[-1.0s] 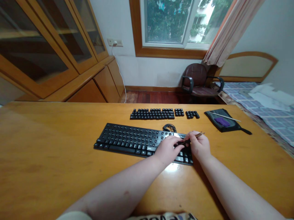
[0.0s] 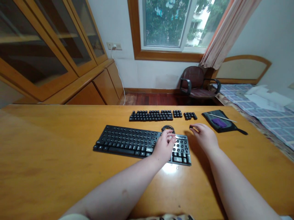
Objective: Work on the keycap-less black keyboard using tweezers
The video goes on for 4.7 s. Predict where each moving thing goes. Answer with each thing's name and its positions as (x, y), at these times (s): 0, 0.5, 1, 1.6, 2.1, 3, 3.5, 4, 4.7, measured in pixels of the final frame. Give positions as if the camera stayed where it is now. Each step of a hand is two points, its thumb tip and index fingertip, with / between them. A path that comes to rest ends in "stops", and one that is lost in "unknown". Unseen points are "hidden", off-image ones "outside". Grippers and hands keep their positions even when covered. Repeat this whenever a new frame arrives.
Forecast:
black keyboard: (142, 145) (142, 145) (142, 145) (142, 145) (142, 145) (141, 143) (135, 145) stops
dark metal tweezers: (197, 130) (201, 127) hidden hidden hidden (207, 134) (193, 136) (186, 137) (186, 145)
small black keycap: (191, 126) (197, 126) (195, 124) (193, 119) stops
left hand: (174, 137)/(173, 132) (175, 137)/(175, 133) (175, 137)/(176, 133) (176, 138)/(177, 135) (177, 138)/(178, 135) (189, 170)/(189, 150) (185, 159)/(183, 144) (185, 160)/(183, 146) (186, 160)/(183, 148)
right hand: (191, 129)/(190, 127) (198, 126)/(197, 125) (197, 125)/(197, 124) (195, 126)/(194, 120) (194, 125)/(194, 119) (208, 127)/(200, 132) (189, 130)/(190, 137) (181, 136)/(183, 144) (179, 145)/(184, 151)

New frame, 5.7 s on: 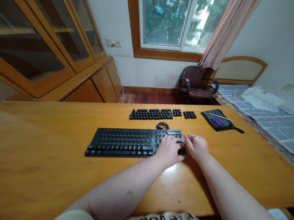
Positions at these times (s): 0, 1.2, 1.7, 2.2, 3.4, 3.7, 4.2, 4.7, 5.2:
dark metal tweezers: (189, 139) (201, 135) (197, 134) (203, 129) (200, 123) (200, 123) (201, 123) (198, 136) (185, 138)
long black keycap: hidden (182, 150) (190, 130) (197, 125) (196, 120) stops
left hand: (186, 158)/(186, 147) (187, 158)/(184, 151) (184, 146)/(182, 145) (181, 141)/(181, 137) (182, 143)/(183, 145) (182, 144)/(183, 145) (182, 145)/(183, 144) (186, 160)/(183, 143) (185, 155)/(182, 144)
right hand: (184, 136)/(187, 146) (197, 130)/(194, 139) (193, 132)/(188, 132) (197, 128)/(197, 126) (196, 122)/(198, 124) (196, 122)/(199, 124) (197, 122)/(200, 123) (196, 134)/(192, 137) (182, 138)/(181, 144)

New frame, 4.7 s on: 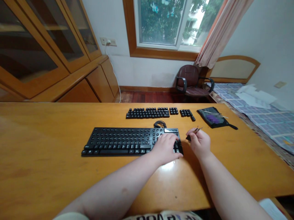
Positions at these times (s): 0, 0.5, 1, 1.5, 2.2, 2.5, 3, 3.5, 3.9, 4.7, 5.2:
dark metal tweezers: (193, 133) (181, 135) (182, 141) (179, 144) (189, 136) (190, 135) (187, 136) (186, 138) (191, 135) (180, 140) (191, 127)
small black keycap: hidden hidden hidden hidden hidden hidden hidden hidden (173, 140) (173, 133) (187, 126)
left hand: (182, 157)/(179, 141) (181, 152)/(178, 141) (180, 148)/(180, 144) (179, 147)/(180, 147) (182, 149)/(180, 145) (180, 146)/(180, 141) (180, 146)/(181, 142) (177, 145)/(181, 145) (178, 142)/(179, 137) (175, 134)/(172, 132) (173, 133)/(173, 130)
right hand: (191, 131)/(188, 135) (178, 136)/(178, 142) (179, 141)/(177, 145) (177, 144)/(176, 147) (187, 135)/(183, 139) (189, 134)/(184, 137) (186, 133)/(182, 138) (183, 137)/(179, 142) (194, 132)/(186, 136) (175, 140)/(172, 136) (189, 127)/(189, 126)

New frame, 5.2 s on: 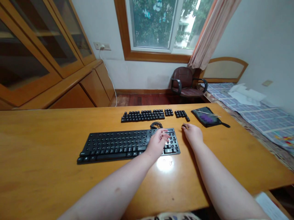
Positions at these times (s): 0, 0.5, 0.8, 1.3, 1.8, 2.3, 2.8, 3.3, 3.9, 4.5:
dark metal tweezers: (186, 127) (188, 124) (190, 123) (192, 120) hidden hidden hidden (193, 119) hidden hidden
small black keycap: (183, 126) (184, 122) (184, 119) (186, 119) (185, 118) stops
left hand: (168, 134)/(168, 132) (168, 134)/(169, 132) (168, 134)/(169, 133) (168, 135)/(170, 133) (168, 136)/(170, 134) (169, 137)/(171, 134) (169, 137)/(171, 135) stops
right hand: (184, 127)/(184, 126) (184, 125)/(185, 122) (184, 125)/(185, 120) (190, 122)/(192, 119) (187, 120)/(187, 117) (187, 120)/(186, 119) (187, 120)/(187, 118) (191, 119)/(192, 117) (194, 121)/(194, 122) (192, 121)/(193, 122)

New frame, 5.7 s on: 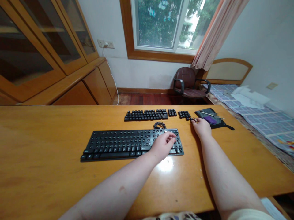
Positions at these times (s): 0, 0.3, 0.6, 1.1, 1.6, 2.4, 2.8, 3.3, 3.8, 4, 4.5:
dark metal tweezers: (195, 120) (194, 121) (198, 119) (192, 122) (192, 122) (226, 123) (184, 135) (179, 141) (177, 140) (180, 140) (179, 142)
left hand: (175, 140)/(177, 138) (175, 140)/(177, 138) (175, 140)/(177, 138) (175, 140)/(177, 138) (175, 140)/(177, 138) (179, 151)/(177, 143) (179, 154)/(173, 145) (176, 152)/(172, 148) (175, 152)/(172, 148) (175, 151)/(172, 148) (175, 148)/(173, 147)
right hand: (193, 121)/(193, 121) (192, 121)/(192, 120) (194, 118)/(195, 117) (189, 121)/(189, 118) (189, 121)/(188, 119) (229, 118)/(216, 122) (181, 134)/(180, 138) (172, 143)/(173, 147) (173, 139)/(174, 146) (174, 140)/(175, 146) (174, 142)/(172, 145)

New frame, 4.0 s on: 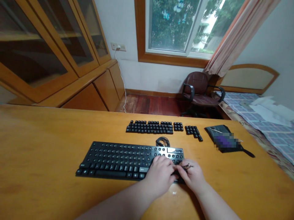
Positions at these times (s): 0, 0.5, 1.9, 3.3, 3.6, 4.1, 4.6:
dark metal tweezers: (185, 167) (184, 170) (187, 162) (180, 162) (192, 154) hidden hidden
small black keycap: hidden hidden hidden (172, 154) (186, 147) (187, 141) (193, 139)
left hand: (177, 178)/(175, 172) (178, 173)/(175, 171) (177, 170)/(178, 166) (171, 158)/(170, 155) (173, 159)/(173, 154) (172, 159)/(174, 156) (173, 159)/(176, 158)
right hand: (178, 166)/(178, 173) (177, 169)/(175, 172) (185, 162)/(179, 165) (176, 163)/(172, 156) (187, 152)/(185, 146) (189, 143)/(187, 142) (194, 141)/(193, 140)

